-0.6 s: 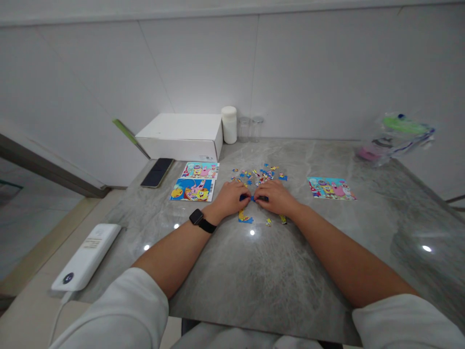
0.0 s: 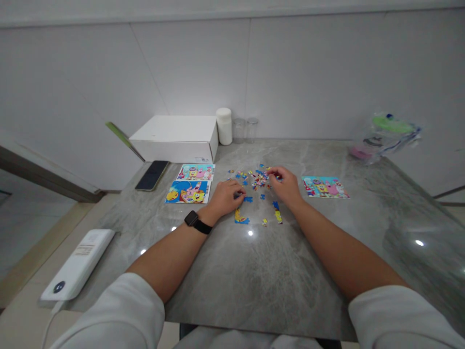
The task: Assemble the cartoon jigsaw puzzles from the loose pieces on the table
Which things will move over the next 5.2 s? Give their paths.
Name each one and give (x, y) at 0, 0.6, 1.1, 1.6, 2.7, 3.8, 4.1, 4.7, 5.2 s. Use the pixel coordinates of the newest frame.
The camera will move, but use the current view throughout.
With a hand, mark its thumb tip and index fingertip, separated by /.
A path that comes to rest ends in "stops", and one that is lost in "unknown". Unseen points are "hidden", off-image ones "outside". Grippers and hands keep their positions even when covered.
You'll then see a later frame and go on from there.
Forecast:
left hand: (243, 196)/(245, 196) (241, 191)/(242, 192) (234, 183)/(236, 181) (233, 183)/(235, 179) (233, 183)/(236, 179) (224, 180)/(226, 168) (225, 180)/(227, 169) (226, 181)/(229, 170) (228, 181)/(231, 171)
right hand: (271, 176)/(266, 175) (271, 176)/(266, 174) (263, 197)/(263, 196) (271, 180)/(269, 179) (273, 184)/(262, 183) (279, 180)/(268, 175) (279, 181)/(270, 177) (279, 181)/(270, 175) (277, 180)/(267, 173)

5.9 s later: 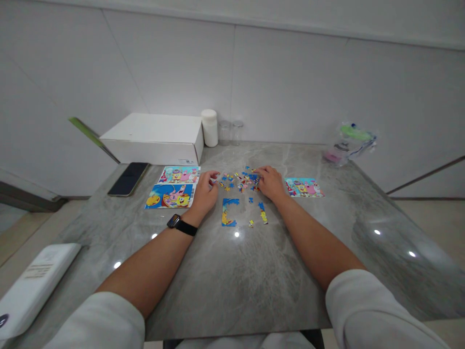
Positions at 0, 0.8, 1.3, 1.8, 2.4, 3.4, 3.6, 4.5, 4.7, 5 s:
blue puzzle piece: hidden hidden hidden (250, 171) (252, 187) (243, 197) (243, 198) (239, 202) stops
left hand: (215, 184)/(218, 174) (213, 184)/(217, 174) (214, 184)/(218, 174) (215, 184)/(219, 175) (229, 189)/(232, 187) (240, 197)/(239, 200) (240, 197)/(240, 201) (235, 205)/(240, 204) stops
right hand: (261, 179)/(253, 173) (252, 176)/(251, 174) (256, 176)/(254, 175) (252, 179)/(250, 176) (252, 188)/(253, 186) (247, 202)/(242, 194) (247, 202)/(242, 198) (243, 203)/(241, 203) (243, 203)/(241, 203) (248, 201)/(244, 199)

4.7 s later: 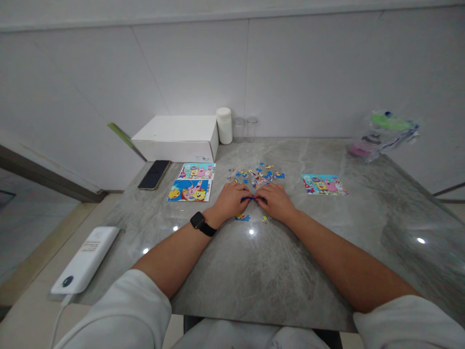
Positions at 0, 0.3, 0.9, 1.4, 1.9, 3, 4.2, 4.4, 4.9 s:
left hand: (249, 200)/(254, 200) (250, 200)/(254, 199) (249, 200)/(254, 199) (250, 199)/(254, 199) (247, 197)/(252, 195) (240, 186)/(244, 180) (227, 178)/(231, 169) stops
right hand: (257, 199)/(255, 199) (262, 197)/(258, 195) (265, 200)/(262, 198) (262, 200)/(258, 200) (263, 197)/(258, 196) (277, 178)/(274, 175) (277, 180)/(274, 176) (281, 177)/(279, 170) (290, 166)/(286, 162)

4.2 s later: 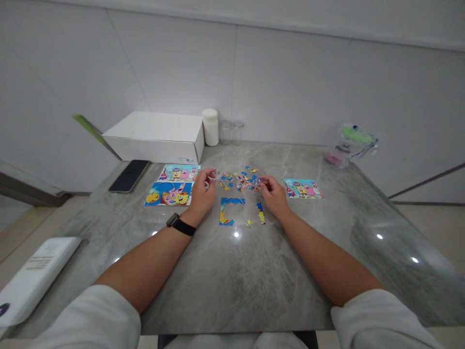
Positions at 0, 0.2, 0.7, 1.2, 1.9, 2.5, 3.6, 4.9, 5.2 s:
left hand: (212, 181)/(216, 172) (212, 181)/(216, 172) (212, 181)/(215, 172) (213, 182)/(216, 173) (214, 183)/(218, 174) (216, 184)/(220, 174) (217, 184)/(221, 175) (262, 240)/(266, 224) (264, 240)/(265, 221)
right hand: (261, 184)/(258, 179) (265, 181)/(263, 174) (273, 170)/(270, 166) (269, 184)/(260, 184) (270, 183)/(260, 181) (270, 182)/(259, 177) (277, 181)/(269, 179) (275, 172)/(271, 170) (269, 181)/(266, 180)

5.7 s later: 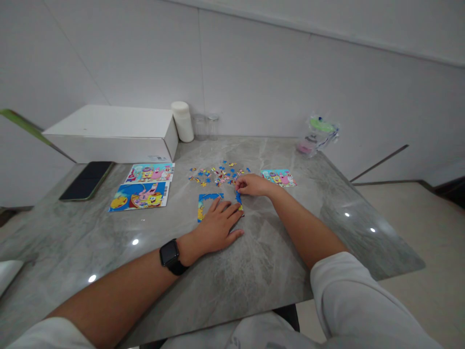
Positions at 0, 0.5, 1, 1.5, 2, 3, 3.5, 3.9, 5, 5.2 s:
blue puzzle piece: (237, 189) (236, 189) (237, 191) (237, 191) (241, 178) hidden hidden hidden hidden hidden
blue puzzle piece: hidden hidden hidden hidden hidden (233, 167) (239, 168) (227, 191) stops
left hand: (243, 233)/(245, 216) (243, 233)/(244, 216) (242, 233)/(245, 215) (242, 231)/(243, 217) (241, 230)/(244, 217) (245, 248)/(250, 240) (244, 245)/(249, 238) stops
right hand: (240, 191)/(236, 192) (240, 192)/(236, 193) (240, 194)/(236, 194) (241, 194)/(236, 194) (245, 181)/(241, 181) (238, 172)/(233, 170) (238, 170)/(238, 169) (230, 192)/(228, 192) stops

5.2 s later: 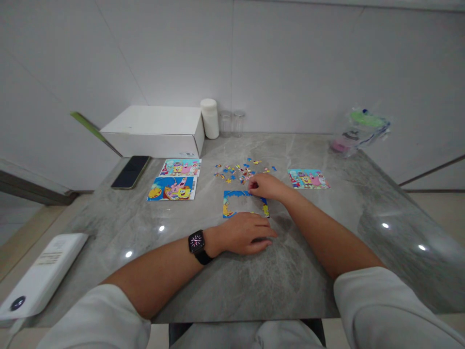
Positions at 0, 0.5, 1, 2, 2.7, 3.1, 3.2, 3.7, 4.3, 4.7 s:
blue puzzle piece: hidden (254, 182) (251, 192) (266, 169) hidden hidden hidden hidden hidden hidden
right hand: (252, 191)/(250, 193) (255, 185)/(253, 186) (253, 193)/(249, 193) (268, 171)/(265, 169) (270, 178)/(269, 176) (265, 176)/(266, 175) (265, 176)/(265, 175) (262, 175)/(256, 175) (257, 180)/(253, 179) (257, 182)/(251, 181)

